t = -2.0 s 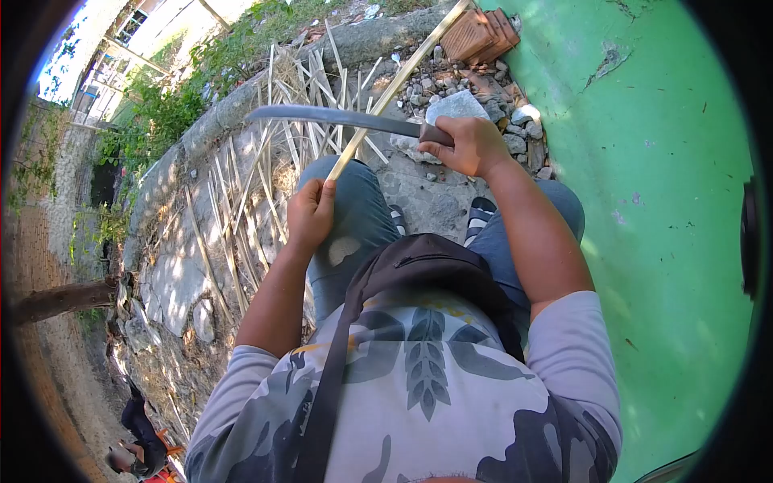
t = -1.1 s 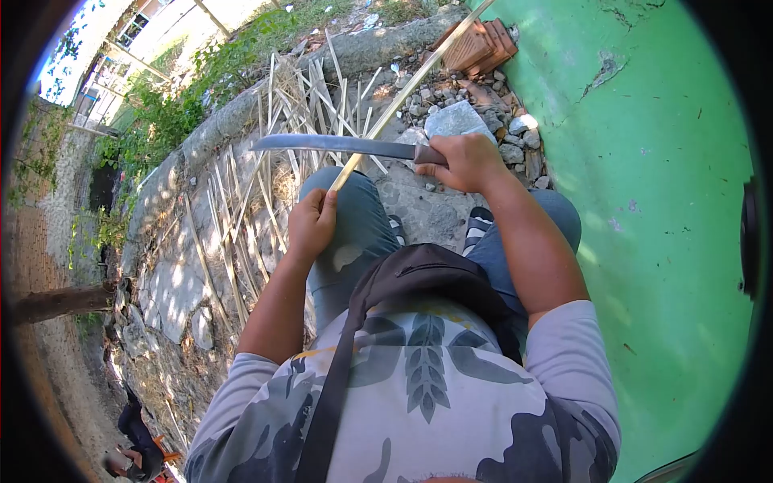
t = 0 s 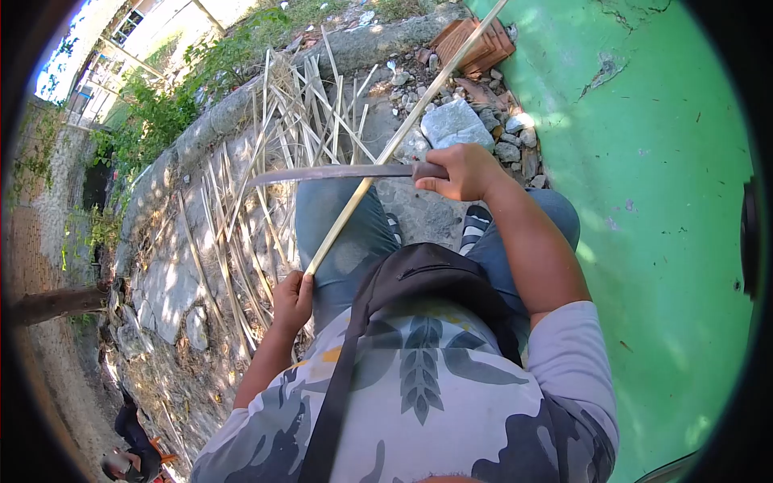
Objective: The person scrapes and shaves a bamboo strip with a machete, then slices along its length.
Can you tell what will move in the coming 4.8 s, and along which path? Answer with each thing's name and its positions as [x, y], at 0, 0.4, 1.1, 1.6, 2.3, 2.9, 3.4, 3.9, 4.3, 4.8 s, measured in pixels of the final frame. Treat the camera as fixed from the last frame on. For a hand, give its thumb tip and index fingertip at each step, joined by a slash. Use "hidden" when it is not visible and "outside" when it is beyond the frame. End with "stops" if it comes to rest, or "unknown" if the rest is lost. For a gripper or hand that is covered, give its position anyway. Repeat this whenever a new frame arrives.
machete with brown handle: [360, 170] [347, 182] [390, 102] [376, 121] [428, 81] [429, 81] [371, 125] [360, 161] [407, 84] [405, 81]
long pale bamboo strip: [396, 140] [384, 143] [390, 146] [382, 146] [392, 145] [393, 144] [375, 140] [364, 135] [382, 133] [386, 130]
right hand: [419, 187]/[442, 172] [410, 196]/[430, 177] [432, 147]/[454, 144] [430, 157]/[450, 151] [444, 123]/[463, 130] [445, 121]/[464, 130] [432, 153]/[455, 146] [424, 180]/[447, 163] [441, 131]/[463, 134] [435, 132]/[453, 133]

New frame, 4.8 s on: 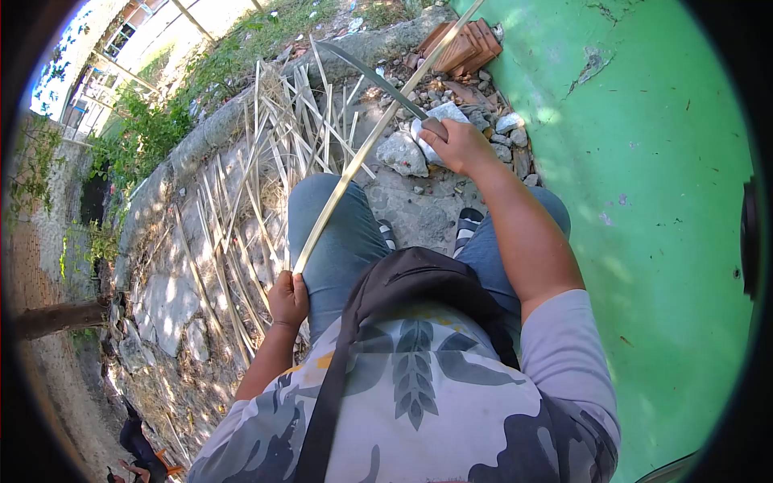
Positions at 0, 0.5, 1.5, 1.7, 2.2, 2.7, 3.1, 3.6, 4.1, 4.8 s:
machete with brown handle: [389, 88] [391, 94] [360, 148] [435, 81] [366, 104] [348, 156] [368, 107] [414, 68] [371, 122] [359, 153]
long pale bamboo strip: [373, 138] [372, 139] [372, 137] [394, 143] [378, 106] [365, 109] [379, 103] [390, 115] [369, 143] [383, 141]
left hand: [297, 274]/[295, 286] [298, 274]/[296, 284] [299, 272]/[294, 282] [293, 271]/[288, 281] [297, 272]/[294, 283] [297, 267]/[295, 279] [294, 268]/[292, 280] [288, 267]/[284, 278] [289, 307]/[293, 324] [298, 300]/[296, 304]
right hand: [420, 138]/[440, 137] [423, 138]/[441, 138] [412, 171]/[437, 163] [445, 117]/[462, 126] [419, 143]/[445, 139] [412, 171]/[437, 158] [419, 155]/[444, 150] [445, 121]/[463, 133] [427, 157]/[450, 151] [413, 173]/[438, 165]

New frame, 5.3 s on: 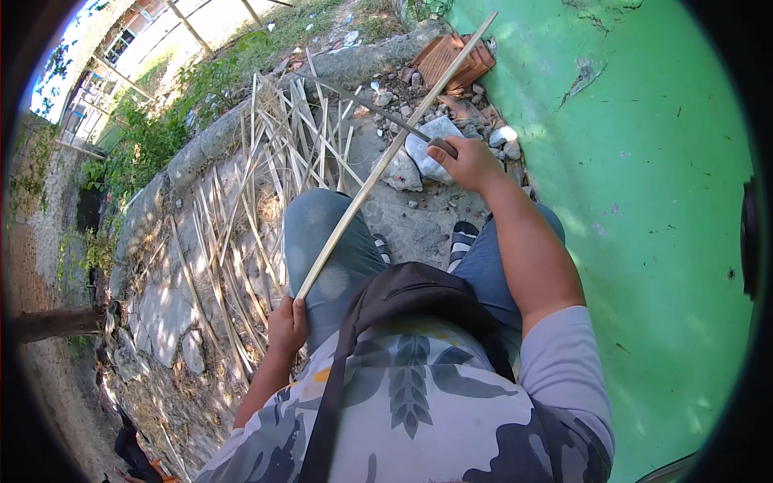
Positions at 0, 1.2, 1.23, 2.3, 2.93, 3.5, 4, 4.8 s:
machete with brown handle: [386, 115] [367, 132] [365, 138] [388, 108] [388, 101] [404, 96] [411, 93] [374, 121]
right hand: [428, 151]/[449, 159] [414, 169]/[439, 166] [411, 175]/[436, 170] [422, 157]/[443, 158] [423, 154]/[446, 157] [430, 143]/[451, 150] [428, 137]/[448, 146] [417, 171]/[440, 168]

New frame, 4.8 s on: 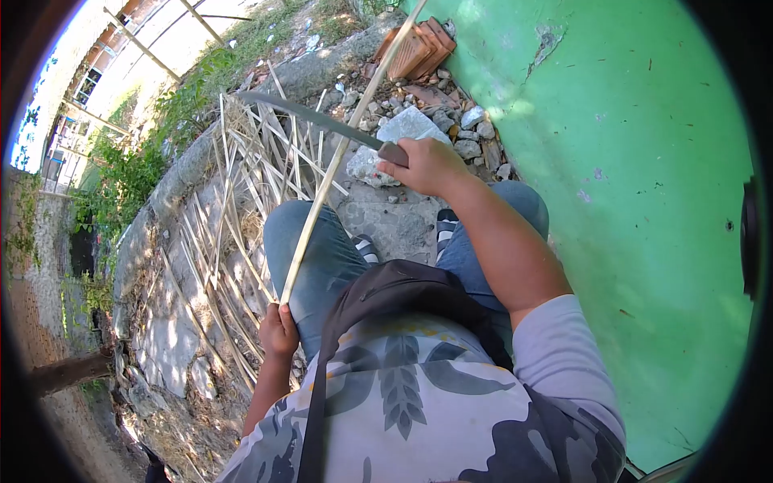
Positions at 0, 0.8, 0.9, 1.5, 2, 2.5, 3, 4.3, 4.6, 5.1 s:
machete with brown handle: [332, 124] [344, 113] [363, 87] [339, 108] [317, 165] [326, 187] [321, 191] [321, 172] [313, 176] [314, 165]
long pale bamboo strip: [342, 149] [344, 147] [346, 151] [345, 140] [336, 124] [318, 164] [322, 170] [328, 144] [329, 148] [332, 149]
left hand: [283, 305]/[283, 317] [286, 306]/[285, 317] [284, 307]/[281, 318] [285, 309]/[281, 320] [288, 302]/[285, 317] [283, 288]/[288, 307] [287, 288]/[288, 307] stops
right hand: [383, 168]/[406, 161] [411, 154]/[418, 147] [412, 144]/[420, 138] [406, 161]/[421, 149] [404, 182]/[406, 165] [402, 195]/[399, 182] [394, 201]/[388, 191] [385, 187]/[396, 169] [374, 191]/[390, 176] [371, 186]/[388, 175]

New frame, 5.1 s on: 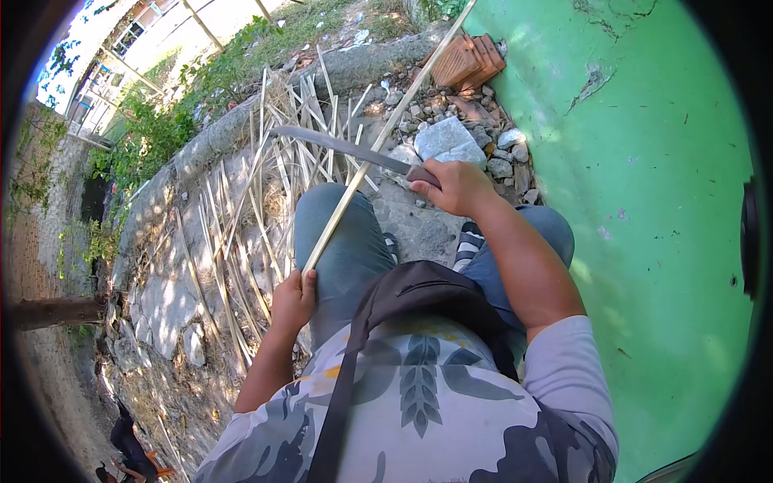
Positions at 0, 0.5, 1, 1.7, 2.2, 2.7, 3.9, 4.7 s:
machete with brown handle: [362, 153] [372, 140] [401, 117] [403, 116] [399, 122] [395, 120] [397, 118] [362, 155]
long pale bamboo strip: [380, 141] [382, 143] [386, 151] [392, 146] [393, 148] [393, 144] [356, 193] [381, 155]
right hand: [415, 184]/[431, 177] [418, 177]/[435, 171] [434, 156]/[449, 158] [436, 159]/[453, 160] [436, 164]/[454, 160] [443, 170]/[456, 159] [446, 173]/[454, 160] [438, 186]/[442, 175]

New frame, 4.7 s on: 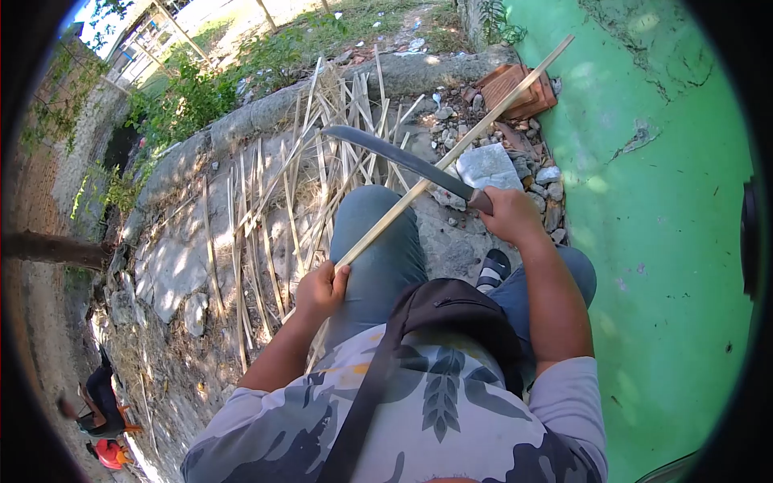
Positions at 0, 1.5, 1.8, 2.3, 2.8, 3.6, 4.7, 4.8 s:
machete with brown handle: [418, 165] [463, 139] [459, 153] [431, 169] [427, 178] [424, 170] [410, 191] [414, 194]
long pale bamboo strip: [436, 170] [449, 159] [443, 157] [429, 164] [427, 168] [429, 164] [439, 177] [435, 181]
left hand: [348, 267]/[333, 281] [345, 266]/[330, 278] [347, 267]/[332, 279] [348, 277]/[343, 296] [359, 277]/[349, 296] [363, 258]/[360, 280] [373, 254]/[360, 272] [372, 255]/[358, 273]
right hand: [485, 211]/[490, 201] [502, 199]/[506, 191] [512, 207]/[516, 199] [500, 216]/[506, 207] [496, 218]/[499, 209] [495, 209]/[500, 198] [487, 221]/[491, 210] [488, 224]/[490, 213]

